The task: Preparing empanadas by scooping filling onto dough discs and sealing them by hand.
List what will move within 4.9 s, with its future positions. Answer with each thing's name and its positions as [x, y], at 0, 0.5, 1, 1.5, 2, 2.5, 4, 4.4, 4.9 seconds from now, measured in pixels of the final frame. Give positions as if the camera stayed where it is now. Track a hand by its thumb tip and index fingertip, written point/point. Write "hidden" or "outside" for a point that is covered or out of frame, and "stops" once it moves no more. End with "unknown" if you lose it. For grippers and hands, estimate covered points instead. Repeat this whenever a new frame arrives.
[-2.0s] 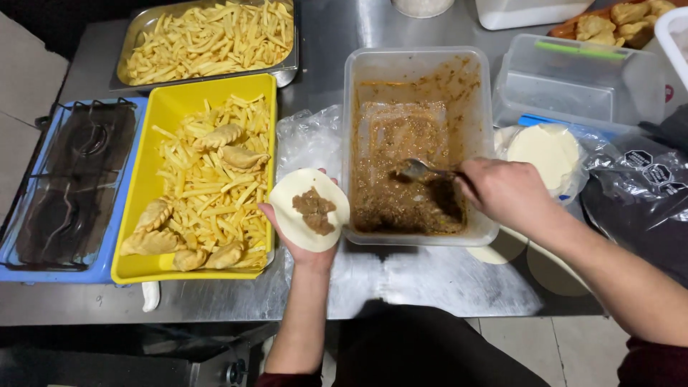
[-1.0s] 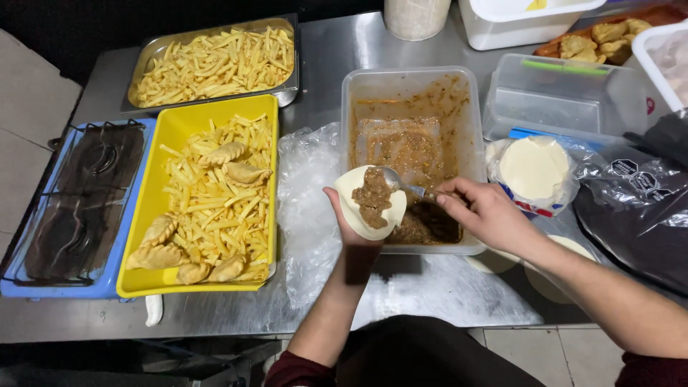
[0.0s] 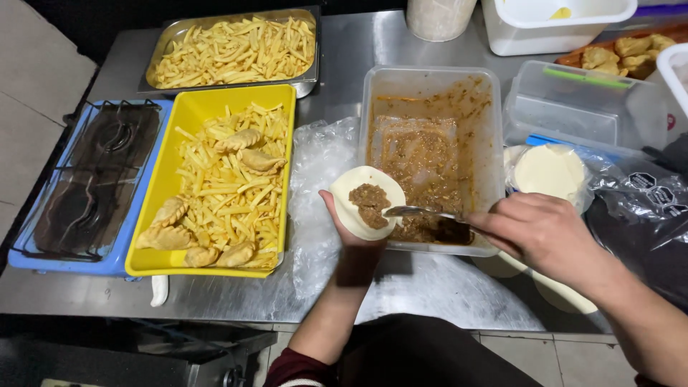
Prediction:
metal spoon: [430, 213] [431, 205] [437, 210] [449, 198] [454, 202] [459, 205] stops
empanada dough disc: [368, 202] [371, 206] [372, 207] [365, 205] [357, 212] [371, 223] outside outside outside
left hand: [319, 196]/[362, 174] [326, 197]/[368, 174] [325, 198]/[375, 170] [317, 197]/[364, 169] [306, 202]/[357, 178] [320, 210]/[378, 204] outside outside outside
right hand: [485, 235]/[471, 215] [472, 223]/[466, 211] [463, 215]/[461, 207] [487, 205]/[480, 199] [422, 241]/[426, 215] [404, 242]/[409, 240] outside outside outside

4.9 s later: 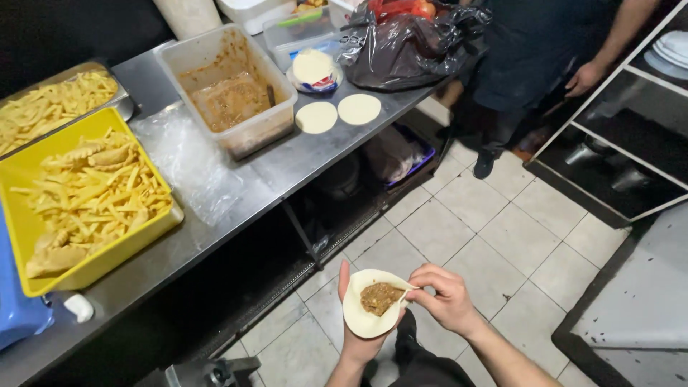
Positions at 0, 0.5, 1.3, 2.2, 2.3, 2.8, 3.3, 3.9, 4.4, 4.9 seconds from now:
empanada dough disc: [375, 302] [394, 301] [481, 231] [404, 248] [399, 249] [364, 249] [357, 235] [356, 234] [360, 231] [360, 251]
left hand: [401, 310]/[343, 264] [414, 314]/[362, 261] [480, 223]/[473, 217] [381, 265]/[369, 258] [388, 274]/[361, 247] [380, 256]/[360, 242] [372, 243]/[354, 229] [374, 243]/[353, 227] [389, 252]/[359, 219] [390, 254]/[344, 227]
right hand: [407, 295]/[410, 286] [420, 295]/[420, 282] [471, 227]/[469, 220] [426, 228]/[420, 226] [417, 231]/[411, 228] [390, 237]/[387, 236] [395, 249]/[395, 239] [391, 242]/[390, 233] [399, 243]/[392, 235] [392, 246]/[393, 236]

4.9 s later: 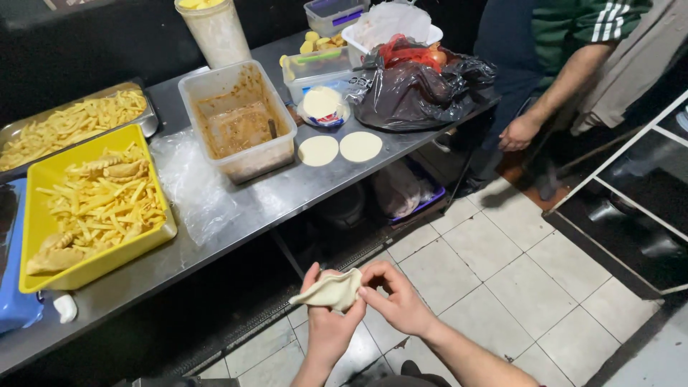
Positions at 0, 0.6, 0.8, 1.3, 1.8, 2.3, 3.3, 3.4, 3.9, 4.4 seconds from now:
empanada dough disc: [331, 291] [331, 299] [334, 294] [325, 311] [274, 356] [246, 360] [284, 286] [282, 280] [266, 288] [220, 355]
left hand: [362, 300]/[319, 263] [362, 307]/[316, 269] [363, 319]/[322, 263] [356, 334]/[313, 278] [299, 375]/[270, 324] [269, 365]/[246, 331] [289, 271]/[263, 259] [285, 267]/[282, 261] [284, 291]/[274, 286] [220, 343]/[215, 345]
right hand: [365, 291]/[367, 282] [363, 297]/[367, 287] [364, 308]/[360, 300] [355, 313]/[348, 305] [296, 357]/[283, 353] [259, 358]/[256, 353] [277, 268]/[275, 259] [270, 265]/[270, 256] [262, 286]/[255, 285] [247, 324]/[241, 318]

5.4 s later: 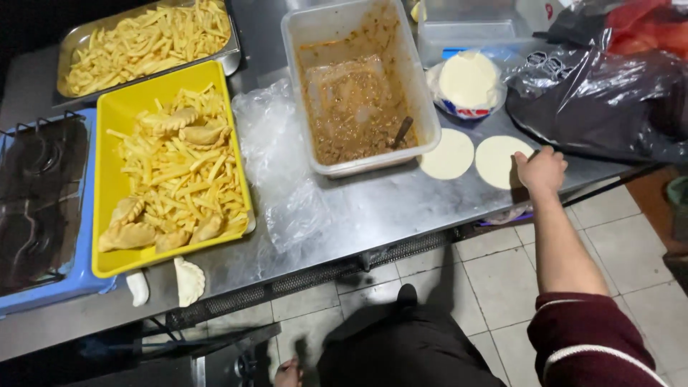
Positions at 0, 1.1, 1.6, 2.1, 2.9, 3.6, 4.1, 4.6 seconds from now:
metal spoon: [401, 133] [401, 133] [401, 133] [401, 133] [391, 131] [375, 146] [342, 88] [366, 128]
empanada dough disc: [503, 161] [386, 211] [314, 195] [294, 183] [280, 185] [298, 188] [324, 114] [282, 156]
left hand: [301, 348]/[298, 354] [368, 188]/[403, 189] [268, 180]/[324, 159] [251, 175]/[302, 141] [237, 179]/[278, 148] [259, 186]/[287, 159] [280, 104]/[325, 80] [243, 150]/[278, 120]
right hand: [515, 158]/[546, 155] [397, 233]/[393, 212] [346, 229]/[341, 211] [328, 203]/[345, 199] [399, 130]/[408, 128] [379, 143]/[380, 150] [383, 117]/[375, 97] [385, 126]/[386, 121]

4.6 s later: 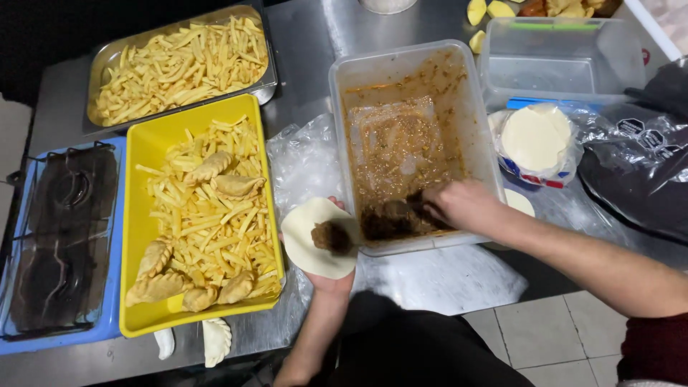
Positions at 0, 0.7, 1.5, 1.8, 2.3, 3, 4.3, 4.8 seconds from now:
metal spoon: [414, 206] [415, 221] [418, 201] [392, 198] [399, 201] [494, 208] stops
empanada dough disc: [320, 238] [326, 238] [344, 224] [354, 206] [355, 204] [417, 210] [472, 265] [472, 264]
left hand: [279, 235]/[318, 199] [284, 242]/[323, 204] [293, 225]/[335, 186] [315, 201]/[353, 169] [316, 191]/[353, 170] [367, 197]/[420, 171] [509, 269]/[480, 238] [499, 270]/[478, 244]
right hand: [435, 204]/[437, 198] [425, 221]/[424, 223] [455, 218]/[445, 214] [434, 234]/[419, 218] [454, 238]/[438, 216] [457, 235]/[467, 224] [513, 248]/[516, 228] [500, 253]/[495, 235]

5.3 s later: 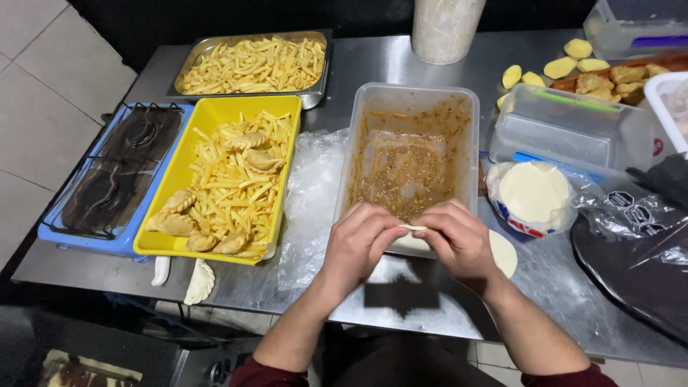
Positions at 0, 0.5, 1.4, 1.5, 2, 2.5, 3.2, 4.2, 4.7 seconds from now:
empanada dough disc: [411, 239] [386, 219] [267, 271] [254, 269] [222, 298] [211, 312] [210, 332] [216, 359] [208, 363]
left hand: [404, 235]/[398, 225] [361, 227]/[349, 205] [268, 284]/[276, 258] [252, 282]/[268, 263] [246, 331]/[243, 285] [239, 338]/[210, 289] [225, 378]/[212, 296] [234, 375]/[202, 320] [233, 374]/[198, 323]
right hand: [416, 233]/[419, 224] [411, 205]/[413, 200] [308, 287]/[316, 282] [299, 300]/[299, 289] [263, 326]/[264, 310] [247, 334]/[245, 325] [240, 348]/[242, 340] [230, 363]/[236, 358] [222, 367]/[218, 357]

